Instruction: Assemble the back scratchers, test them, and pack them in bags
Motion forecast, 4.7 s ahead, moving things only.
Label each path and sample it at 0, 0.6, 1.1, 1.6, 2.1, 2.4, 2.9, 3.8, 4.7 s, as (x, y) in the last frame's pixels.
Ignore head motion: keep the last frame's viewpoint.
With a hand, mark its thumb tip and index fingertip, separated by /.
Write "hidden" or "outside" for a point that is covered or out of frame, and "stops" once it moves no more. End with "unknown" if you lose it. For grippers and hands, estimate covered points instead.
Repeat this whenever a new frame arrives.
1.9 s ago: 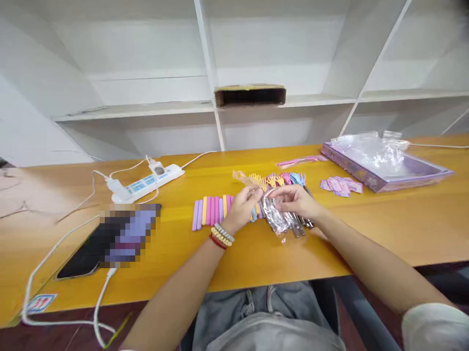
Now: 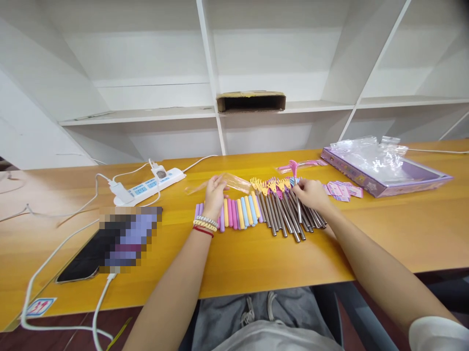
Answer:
clear plastic bag: (224, 181) (216, 190) (212, 193) stops
telescopic back scratcher with pink claw: (298, 191) (299, 188) (288, 198) (281, 210) (285, 193) (288, 190) (287, 191) (287, 191) (294, 187)
left hand: (225, 182)/(220, 175) (228, 187)/(227, 186) (247, 190)/(246, 183) (252, 192)/(253, 193) (239, 192)/(241, 186) (235, 233)/(235, 194) (236, 232)/(237, 196) (234, 231)/(238, 194) (247, 198)/(248, 188)
right hand: (295, 186)/(301, 194) (295, 180)/(296, 191) (284, 193)/(282, 202) (276, 210)/(273, 214) (282, 191)/(285, 197) (284, 187)/(287, 193) (282, 189)/(285, 194) (282, 189)/(285, 195) (291, 180)/(294, 189)

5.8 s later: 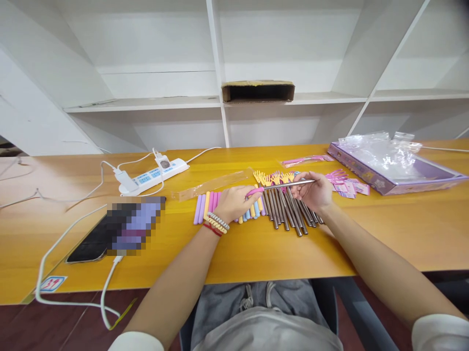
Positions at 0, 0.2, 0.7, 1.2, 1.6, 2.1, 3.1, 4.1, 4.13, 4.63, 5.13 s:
telescopic back scratcher with pink claw: (288, 184) (286, 186) (286, 191) (277, 181) (276, 185) (275, 188) (280, 193) (283, 183) (283, 182) (282, 172) (264, 179)
pink handle grip: (252, 193) (251, 194) (253, 197) (238, 190) (236, 189) (237, 192) (252, 197) (261, 192) (262, 191) (294, 192) (289, 175)
left hand: (259, 194)/(257, 193) (259, 195)/(252, 201) (261, 199)/(254, 201) (248, 191)/(241, 196) (240, 192)/(240, 187) (244, 194)/(243, 192) (264, 198)/(260, 197) (268, 192)/(261, 199) (268, 193)/(263, 199) (265, 190)/(262, 189) (243, 176)/(241, 176)
right hand: (308, 173)/(296, 181) (304, 177)/(293, 184) (303, 180)/(291, 188) (315, 168)/(301, 174) (306, 176)/(300, 179) (294, 187)/(294, 187) (287, 192)/(287, 192) (301, 181)/(291, 177) (298, 182)/(290, 178) (284, 174)/(277, 183) (297, 181)/(284, 175)

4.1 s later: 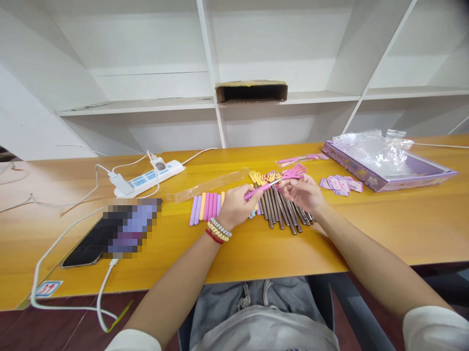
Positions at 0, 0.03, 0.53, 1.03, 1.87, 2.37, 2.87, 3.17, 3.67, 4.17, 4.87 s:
telescopic back scratcher with pink claw: (276, 182) (276, 182) (275, 172) (258, 179) (251, 168) (246, 170) (241, 171) (235, 171) (238, 183) (260, 198) (270, 202)
pink handle grip: (255, 192) (256, 191) (287, 191) (282, 175) (336, 165) (349, 166) (333, 168) (294, 171) (257, 191) (265, 225) (256, 228)
left hand: (261, 192)/(255, 199) (261, 193)/(257, 199) (258, 190)/(256, 189) (237, 177)/(235, 177) (176, 168)/(175, 169) (140, 172)/(134, 177) (162, 174)/(138, 174) (193, 175)/(166, 164) (244, 193)/(210, 168) (263, 196)/(249, 166) (262, 193)/(275, 193)
right hand: (293, 180)/(284, 177) (290, 181)/(283, 177) (277, 174)/(270, 183) (290, 180)/(277, 175) (340, 158)/(338, 163) (358, 159)/(360, 165) (344, 157)/(343, 165) (307, 162)/(305, 172) (266, 196)/(267, 204) (263, 220)/(271, 221) (280, 180)/(280, 190)

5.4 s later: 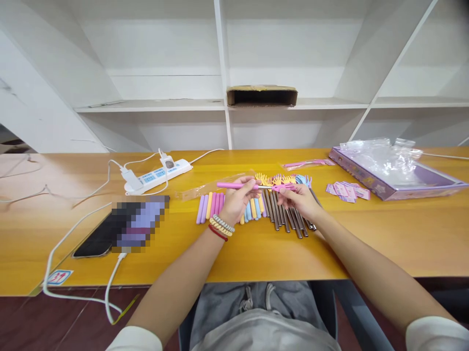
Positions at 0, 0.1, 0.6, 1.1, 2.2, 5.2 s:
telescopic back scratcher with pink claw: (262, 187) (262, 187) (259, 170) (256, 167) (262, 171) (263, 166)
pink handle grip: (234, 185) (234, 186) (196, 171) (162, 168) (202, 173) (174, 169)
left hand: (253, 180)/(253, 178) (255, 181)/(253, 181) (210, 164)/(208, 166) (167, 160)/(165, 164) (216, 175)/(193, 162) (198, 170)/(201, 168)
right hand: (281, 189)/(279, 196) (282, 186)/(279, 196) (320, 165)/(316, 176) (346, 163)/(347, 170) (324, 162)/(319, 176) (361, 163)/(357, 166)

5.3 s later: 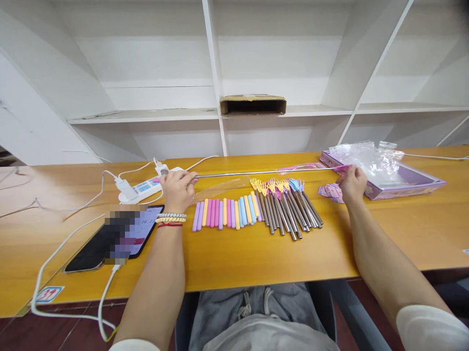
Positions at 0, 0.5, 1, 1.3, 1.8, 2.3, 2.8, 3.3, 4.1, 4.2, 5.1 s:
clear plastic bag: (215, 189) (215, 189) (215, 189) (215, 189) (215, 189) (219, 180) (243, 188) (243, 166) (226, 180) (226, 180) (233, 187)
telescopic back scratcher with pink claw: (256, 172) (249, 188) (264, 185) (280, 179) (300, 176) (301, 177) (301, 182) (295, 185) (281, 196) (282, 198) (278, 203)
pink handle grip: (174, 177) (219, 188) (247, 188) (260, 188) (281, 181) (282, 185) (303, 204) (292, 209) hidden hidden (286, 207)
left hand: (198, 179)/(201, 177) (244, 191)/(248, 188) (247, 192)/(246, 187) (254, 197)/(254, 193) (218, 193)/(211, 186) (218, 189)/(212, 179) (237, 196)/(238, 182) (236, 183)/(233, 181) (239, 183)/(237, 183) (239, 183)/(237, 182) (258, 197)/(257, 195)
right hand: (345, 165)/(339, 170) (277, 188)/(275, 192) (291, 178)/(288, 184) (281, 180)/(277, 180) (309, 169)/(296, 176) (308, 169)/(299, 177) (291, 181)/(293, 182) (282, 186)/(284, 185) (278, 194)/(274, 202) (276, 198)/(277, 206) (271, 204)/(279, 210)

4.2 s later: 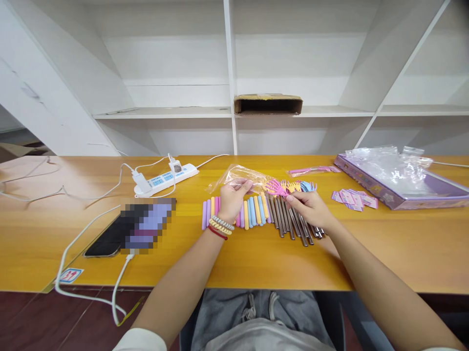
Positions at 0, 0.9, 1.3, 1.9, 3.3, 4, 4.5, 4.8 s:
clear plastic bag: (240, 178) (248, 186) (246, 185) (238, 179) (238, 183) (247, 183) (249, 187) (256, 188)
telescopic back scratcher with pink claw: (295, 200) (290, 205) (279, 198) (258, 186) (247, 187) (250, 189) (252, 191) (255, 189)
pink handle grip: hidden (299, 210) (292, 205) (275, 194) (267, 196) (269, 207) (265, 210) (267, 206)
left hand: (252, 182)/(249, 181) (271, 197)/(270, 195) (267, 191)/(266, 190) (257, 186)/(257, 189) (251, 181)/(254, 184) (269, 194)/(270, 197) (269, 196)/(267, 196) (268, 194)/(263, 191)
right hand: (289, 200)/(289, 209) (284, 206)/(292, 213) (283, 207)/(283, 202) (285, 204)/(287, 201) (286, 206)/(285, 192) (281, 217)/(275, 194) (278, 221)/(269, 208) (279, 217)/(273, 207)

